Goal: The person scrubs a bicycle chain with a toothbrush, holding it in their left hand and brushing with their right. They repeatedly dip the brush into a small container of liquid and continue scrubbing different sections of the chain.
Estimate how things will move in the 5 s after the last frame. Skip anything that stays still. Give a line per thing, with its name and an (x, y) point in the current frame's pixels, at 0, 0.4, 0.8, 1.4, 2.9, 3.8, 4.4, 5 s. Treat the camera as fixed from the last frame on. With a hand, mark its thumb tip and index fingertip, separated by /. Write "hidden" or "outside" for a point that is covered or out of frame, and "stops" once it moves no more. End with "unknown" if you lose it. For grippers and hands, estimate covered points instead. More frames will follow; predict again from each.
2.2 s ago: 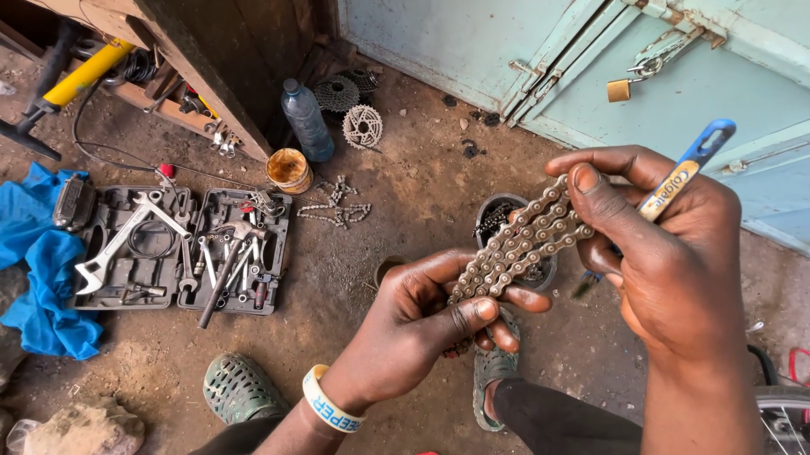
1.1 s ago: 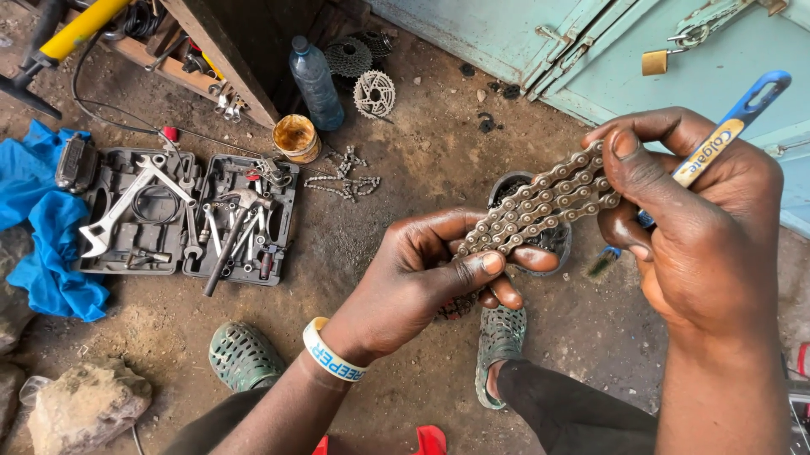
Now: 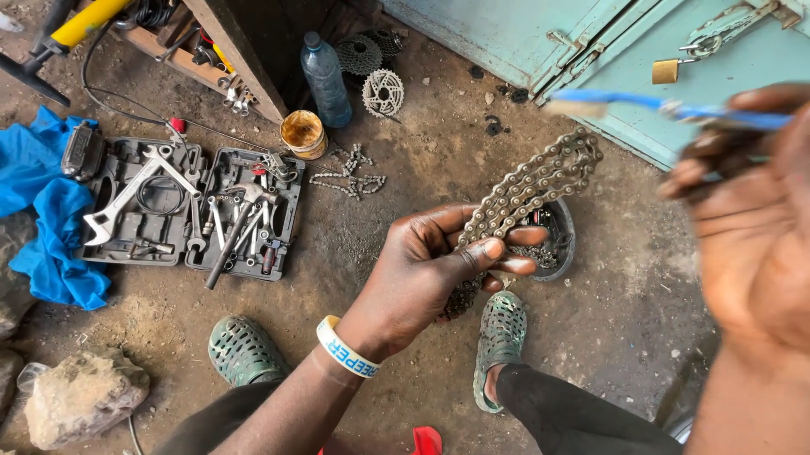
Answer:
folded bicycle chain: (516, 200) (469, 176) (465, 180) (465, 192) (556, 267) (530, 236) (526, 229) (534, 234)
blue Colgate toothbrush: (690, 112) (574, 210) (523, 219) (591, 213) (656, 220) (631, 233) (621, 235) (633, 238)
left hand: (504, 246)/(523, 226) (479, 221)/(485, 207) (478, 228)/(478, 227) (493, 241)/(457, 252) (539, 307)/(562, 302) (503, 271)/(519, 264) (490, 260)/(511, 253) (499, 267)/(515, 264)
right hand: (794, 123)/(743, 108) (593, 212)/(584, 199) (544, 226)/(529, 215) (625, 209)/(608, 200) (616, 221)/(570, 260) (599, 190)/(596, 221) (600, 188)/(607, 231) (610, 190)/(620, 250)

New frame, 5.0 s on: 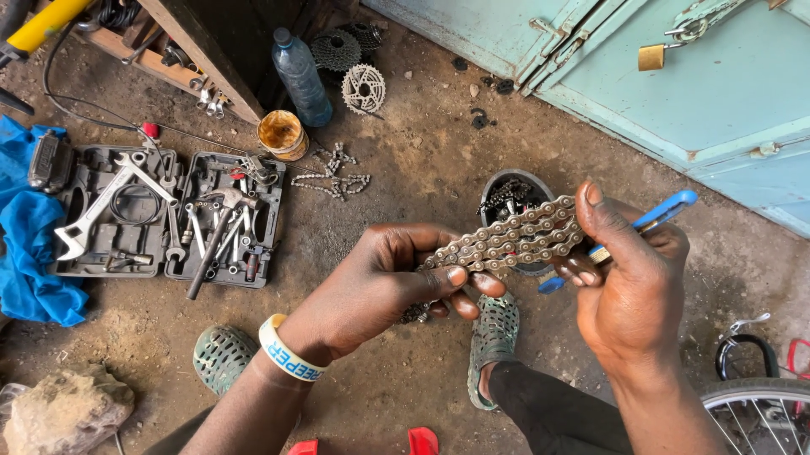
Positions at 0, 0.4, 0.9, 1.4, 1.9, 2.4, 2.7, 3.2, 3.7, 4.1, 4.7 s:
folded bicycle chain: (509, 241) (507, 242) (563, 235) (577, 243) (582, 242) (576, 246) (579, 251) (584, 251) (596, 198) (604, 223) (635, 237)
blue Colgate toothbrush: (614, 244) (615, 244) (690, 234) (713, 238) (714, 239) (703, 248) (753, 270) (788, 269) outside outside (798, 257)
left hand: (472, 280)/(490, 275) (468, 277)/(487, 268) (463, 294)/(455, 294) (467, 319)/(462, 314) (450, 318)/(440, 299) (422, 305)/(435, 290) (420, 294)/(429, 283) (419, 301)/(425, 281) (448, 286)/(455, 271) (432, 271)/(430, 267) (437, 274)/(461, 255)
right hand: (587, 192)/(600, 256) (585, 194)/(602, 258) (708, 163)/(684, 191) (756, 164)/(721, 183) (758, 169)/(722, 191) (737, 183)/(715, 240) (716, 201)/(697, 275) (748, 197)/(722, 265) (782, 110)/(764, 201) (799, 132)/(778, 198) outside

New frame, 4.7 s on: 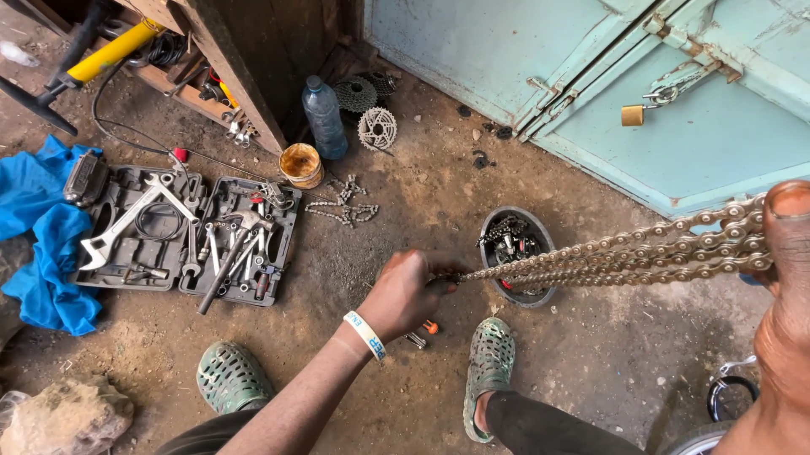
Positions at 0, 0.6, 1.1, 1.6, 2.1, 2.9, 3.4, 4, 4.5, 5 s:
folded bicycle chain: (620, 259) (631, 250) (607, 252) (588, 251) (569, 266) (567, 276) (529, 278) (547, 274) (561, 255) (538, 255)
blue Colgate toothbrush: (749, 278) (758, 276) outside (784, 240) (761, 253) (726, 282) (629, 286) (649, 256) (699, 212) (623, 230)
left hand: (449, 289)/(471, 273) (461, 276)/(473, 273) (466, 257)/(476, 252) (448, 234)/(450, 226) (445, 236)/(440, 227) (466, 269)/(474, 271) (525, 298)/(514, 277) (525, 315)/(522, 300) (513, 305)/(509, 311) (507, 301)/(509, 298)
right hand: (767, 216)/(774, 197) (776, 196)/(774, 210) (741, 193)/(764, 262) (700, 192)/(728, 273) (671, 206)/(686, 268) (627, 241)/(624, 261) (570, 261)/(581, 270) (588, 235)/(616, 271) (654, 183)/(681, 248) (609, 191)/(589, 221)

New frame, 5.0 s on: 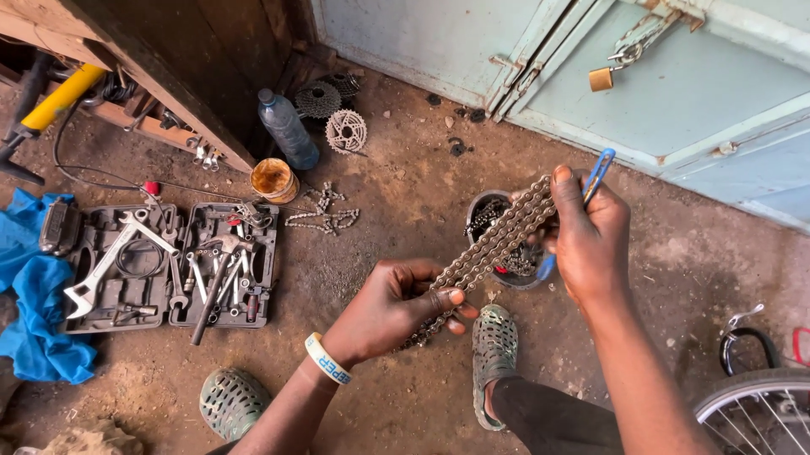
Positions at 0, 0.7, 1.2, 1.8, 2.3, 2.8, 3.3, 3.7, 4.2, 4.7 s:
folded bicycle chain: (494, 246) (502, 272) (500, 273) (501, 269) (503, 267) (508, 251) (471, 260) (469, 292) (479, 338) (455, 245)
blue Colgate toothbrush: (578, 209) (603, 236) (599, 236) (603, 232) (603, 231) (593, 226) (527, 275) (524, 282) (514, 296) (526, 228)
left hand: (466, 299)/(470, 296) (458, 327)/(469, 338) (441, 307)/(463, 339) (451, 319)/(460, 335) (453, 317)/(456, 334) (457, 311)/(463, 323) (449, 293)/(483, 246) (452, 279)/(427, 300) (473, 372)/(495, 313) (474, 272)/(465, 252)
right hand: (558, 170)/(543, 203) (581, 183)/(575, 204) (579, 181)/(576, 216) (579, 181)/(579, 223) (579, 181)/(598, 235) (574, 183)/(568, 211) (474, 267)/(466, 263) (478, 287)/(459, 298) (490, 316)/(467, 349) (494, 230)/(458, 216)

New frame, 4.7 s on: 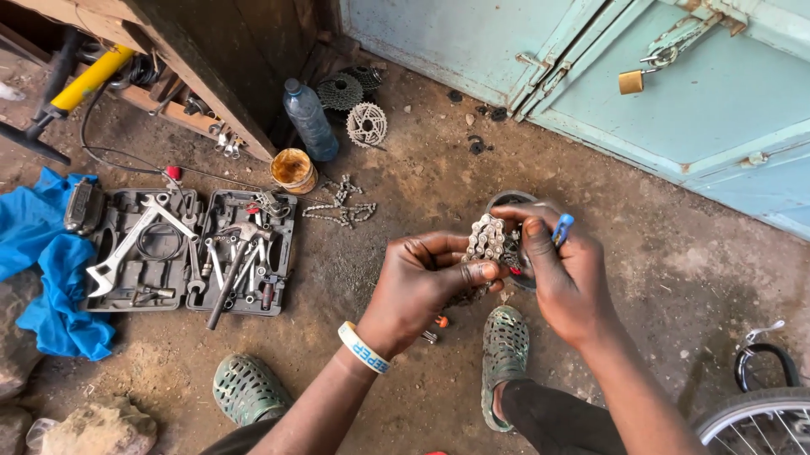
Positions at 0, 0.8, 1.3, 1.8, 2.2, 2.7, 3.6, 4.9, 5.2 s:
folded bicycle chain: (485, 245) (490, 265) (558, 262) (587, 258) (592, 258) (593, 259) (550, 267) (524, 288) (526, 282)
blue Colgate toothbrush: (559, 233) (575, 265) (685, 244) (710, 253) (709, 254) (709, 256) (672, 248) (591, 241) (621, 232)
left hand: (504, 274)/(494, 253) (520, 291)/(515, 265) (508, 328)/(510, 336) (503, 322)/(521, 327) (499, 343)/(522, 331) (495, 348)/(517, 337) (528, 348)/(558, 318) (519, 379)/(549, 324) (514, 366)/(533, 339)
right hand: (528, 232)/(488, 216) (517, 234)/(512, 251) (654, 185)/(647, 220) (725, 185)/(710, 199) (737, 187)/(718, 212) (742, 191)/(717, 209) (647, 186)/(648, 228) (559, 198)/(565, 222) (578, 198)/(576, 211)

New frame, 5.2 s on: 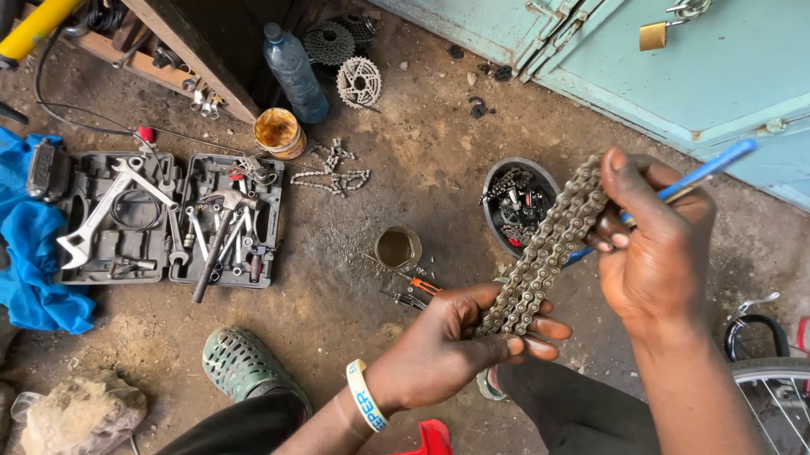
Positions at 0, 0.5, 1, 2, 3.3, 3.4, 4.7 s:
folded bicycle chain: (542, 257) (537, 256) (497, 269) (357, 218) (391, 253) (395, 258) (403, 250)
blue Colgate toothbrush: (658, 200) (643, 203) (537, 222) hidden (496, 228) (474, 241) (454, 245)
left hand: (525, 348)/(546, 319) (515, 343)/(539, 307) (511, 339)/(531, 288) (386, 260)/(394, 215) (419, 281)/(428, 244) (422, 285)/(418, 259) (427, 291)/(426, 262)
right hand: (609, 160)/(605, 175) (612, 156)/(610, 188) (539, 161)/(497, 188) (409, 250)/(404, 249) (515, 241)/(515, 231) (490, 253)/(491, 246) (479, 249)/(488, 255)

